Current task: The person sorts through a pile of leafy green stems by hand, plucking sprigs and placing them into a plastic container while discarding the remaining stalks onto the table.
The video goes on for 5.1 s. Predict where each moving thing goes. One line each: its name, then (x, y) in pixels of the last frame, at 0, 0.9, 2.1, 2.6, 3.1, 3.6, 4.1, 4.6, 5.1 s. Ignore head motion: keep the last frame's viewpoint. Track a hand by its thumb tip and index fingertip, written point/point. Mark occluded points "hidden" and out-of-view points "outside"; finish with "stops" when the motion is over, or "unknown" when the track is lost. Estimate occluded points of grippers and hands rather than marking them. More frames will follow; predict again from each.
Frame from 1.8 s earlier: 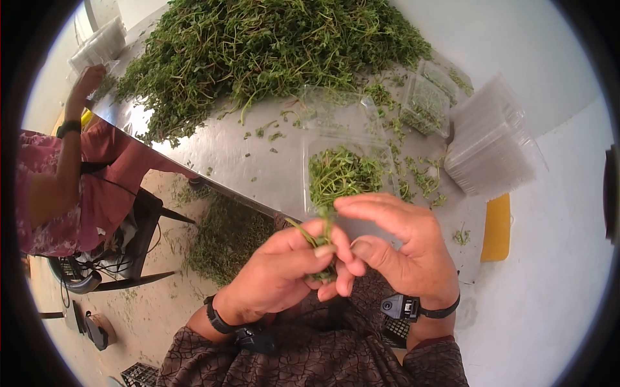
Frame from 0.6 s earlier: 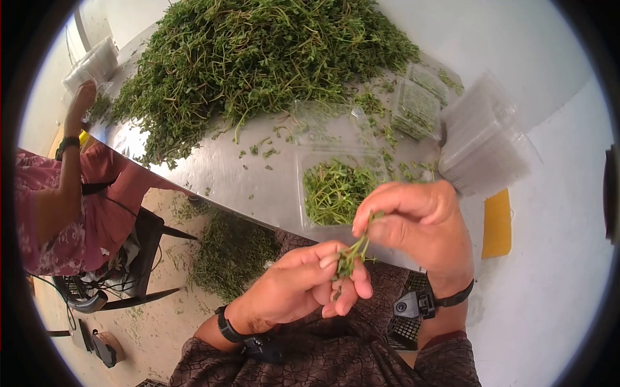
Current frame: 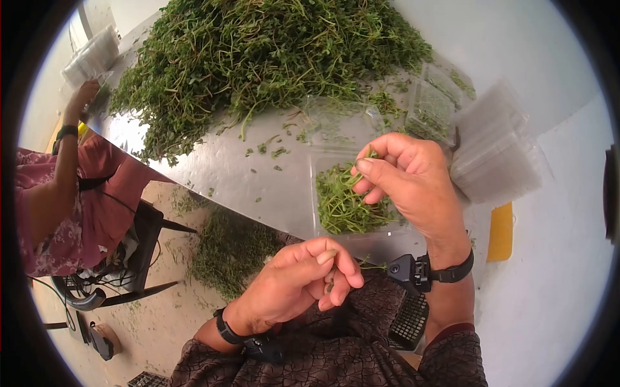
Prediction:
small bunch of leafy sprigs: (434, 194) (434, 194) (434, 194) (420, 212) (448, 197) (432, 280) (386, 296) (361, 280) (354, 280)
left hand: (328, 251)/(348, 269) (327, 263)/(347, 276) (339, 284)/(356, 298) (343, 278)/(359, 291) (351, 271)/(363, 288) (349, 223)/(405, 248) (355, 229)/(387, 242) (332, 228)/(363, 245) (327, 227)/(354, 252)
right hand: (361, 159)/(356, 164) (345, 224)/(337, 201) (442, 199)/(441, 197) (418, 219)/(412, 200) (447, 199)/(443, 192) (417, 265)/(417, 258) (394, 275)/(382, 271) (418, 209)/(415, 197) (418, 212)/(402, 201)

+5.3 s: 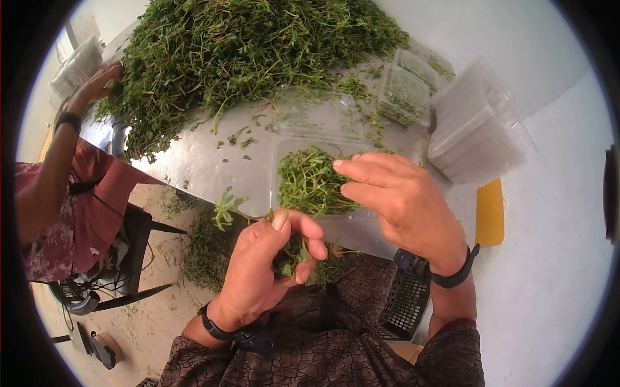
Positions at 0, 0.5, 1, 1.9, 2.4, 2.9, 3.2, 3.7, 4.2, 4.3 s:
small bunch of leafy sprigs: (294, 254) (293, 256) (309, 268) (347, 311) (342, 299) (350, 271) (318, 265) (285, 218) (348, 245) (348, 246)
left hand: (281, 210)/(313, 234) (281, 211)/(313, 237) (329, 248)/(343, 273) (365, 305)/(358, 315) (352, 293)/(350, 304) (352, 269)/(362, 279) (329, 246)/(342, 259) (287, 185)/(312, 194) (346, 255)/(349, 267) (350, 259)/(352, 269)
right hand: (373, 197)/(357, 189) (354, 217)/(350, 203) (367, 245)/(360, 215) (373, 299)/(369, 282) (373, 292)/(374, 276) (377, 258)/(378, 254) (420, 210)/(406, 210) (382, 166)/(371, 150) (354, 252)/(347, 225) (355, 248)/(349, 228)

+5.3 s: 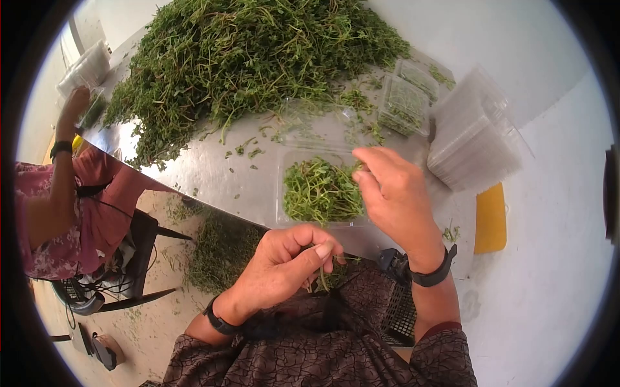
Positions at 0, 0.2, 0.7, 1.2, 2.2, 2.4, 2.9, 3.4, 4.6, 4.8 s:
small bunch of leafy sprigs: (320, 269) (316, 271) (310, 269) (297, 256) (282, 249) (274, 233) (294, 218) (332, 203) hidden hidden
left hand: (327, 246)/(337, 253) (323, 247)/(333, 254) (316, 246)/(328, 254) (296, 228)/(323, 238) (285, 218)/(307, 210) (261, 196)/(291, 194) (247, 185)/(305, 177) (252, 172)/(330, 152) (291, 205)/(318, 175) (297, 222)/(304, 186)
right hand: (362, 173)/(361, 156) (368, 176)/(369, 151) (350, 192)/(346, 170) (364, 191)/(370, 161) (390, 198)/(392, 192) (360, 199)/(361, 189) (313, 263)/(323, 221) (351, 198)/(347, 189) (359, 219)/(365, 195) (414, 193)/(420, 170)

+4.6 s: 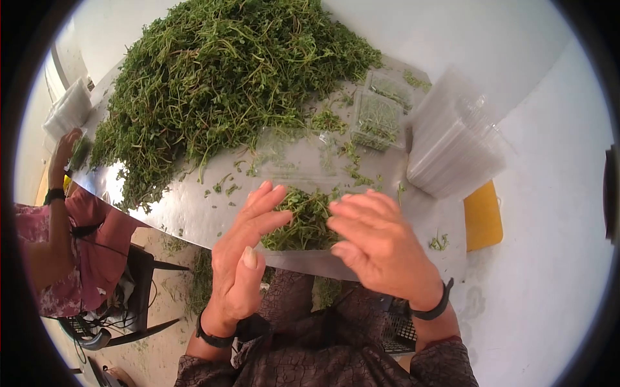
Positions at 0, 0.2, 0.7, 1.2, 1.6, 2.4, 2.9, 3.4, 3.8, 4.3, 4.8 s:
open clear clamshell container of greens: (302, 213) (302, 213) (302, 213) (299, 218) (289, 227) (281, 229) (279, 232) (281, 229) (279, 223) (286, 206) (288, 197)
tangled handful of leafy stems: hidden hidden hidden hidden hidden (273, 74) (306, 126) (328, 150) (361, 192) (363, 202) (363, 202)
left hand: (257, 250)/(286, 213) (268, 262)/(276, 223) (272, 264)/(272, 248) (274, 268)/(269, 248) (266, 276)/(258, 267) (258, 280)/(250, 268) (252, 281)/(248, 271) (252, 278)/(248, 271) (250, 271)/(246, 262) (254, 252)/(255, 242) (250, 247)/(257, 221)
right hand: (333, 249)/(337, 224) (389, 213)/(395, 188) (383, 218)/(381, 196) (368, 148)/(366, 124) (317, 113)/(312, 91) (286, 90)/(276, 73) (350, 136)/(326, 121) (355, 175)/(346, 169) (403, 226)/(387, 212) (387, 166)/(388, 150) (388, 209)/(383, 186)

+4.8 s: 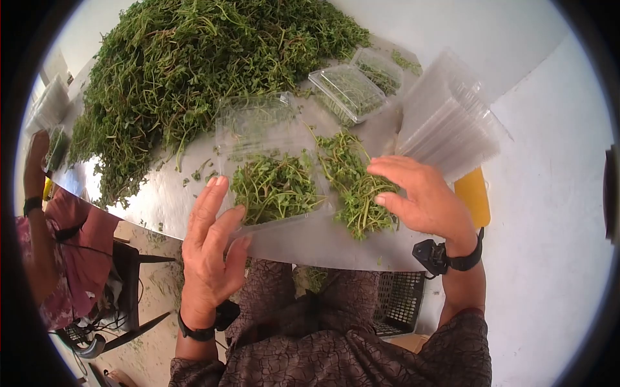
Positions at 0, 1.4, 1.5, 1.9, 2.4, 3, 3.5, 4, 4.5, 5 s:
tangled handful of leafy stems: (356, 186) (356, 186) (356, 186) (356, 186) (356, 186) (356, 186) (356, 186) (347, 167) (347, 172) (354, 182)
long branched leafy stem: (373, 189) (413, 164) (407, 162) (401, 165) (387, 187) (352, 210) (270, 199) (249, 193) (249, 201) (239, 212)
left hand: (234, 239)/(240, 211) (310, 267)/(309, 226) (325, 274)/(325, 232) (336, 279)/(340, 238) (377, 252)/(361, 200) (352, 219)/(349, 185) (266, 201)/(278, 199) (243, 197)/(255, 197) (241, 207)/(254, 211) (233, 217)/(244, 217)
right hand: (381, 194)/(375, 169) (425, 159)/(412, 157) (424, 156)/(412, 154) (419, 158)/(411, 156) (415, 173)/(404, 164) (368, 218)/(362, 208) (357, 197)/(354, 175) (353, 185)/(355, 183) (361, 180)/(358, 157) (358, 166)/(361, 168)

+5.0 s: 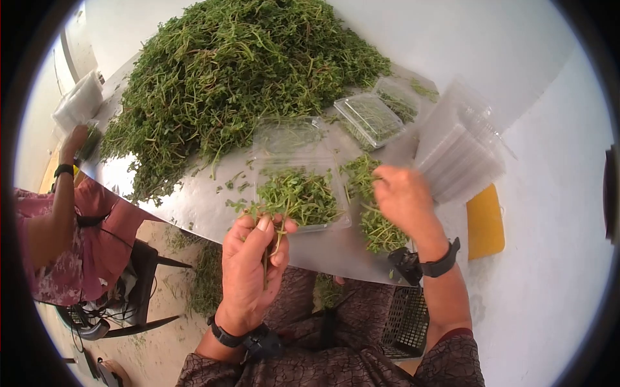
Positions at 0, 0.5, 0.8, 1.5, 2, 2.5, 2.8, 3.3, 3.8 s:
tangled handful of leafy stems: (370, 198) (359, 205) stops
long branched leafy stem: (269, 215) (285, 231) (298, 252) (291, 265) (279, 253) (300, 256) (309, 264) (315, 256) (289, 274)
left hand: (264, 218)/(273, 219) (282, 233)/(290, 234) (297, 254)/(308, 255) (298, 267)/(303, 266) (280, 256)/(289, 253) (300, 261)/(308, 263) (315, 272)/(330, 262) (310, 265)/(318, 263) (296, 251)/(307, 257)
right hand: (375, 186)/(377, 187) (379, 200)/(384, 162) (336, 255)/(327, 225) (355, 242)/(356, 240) (336, 186)/(334, 179) (314, 255)/(307, 214) (311, 276)/(301, 241) (325, 250)/(315, 241) (341, 170)/(338, 162)

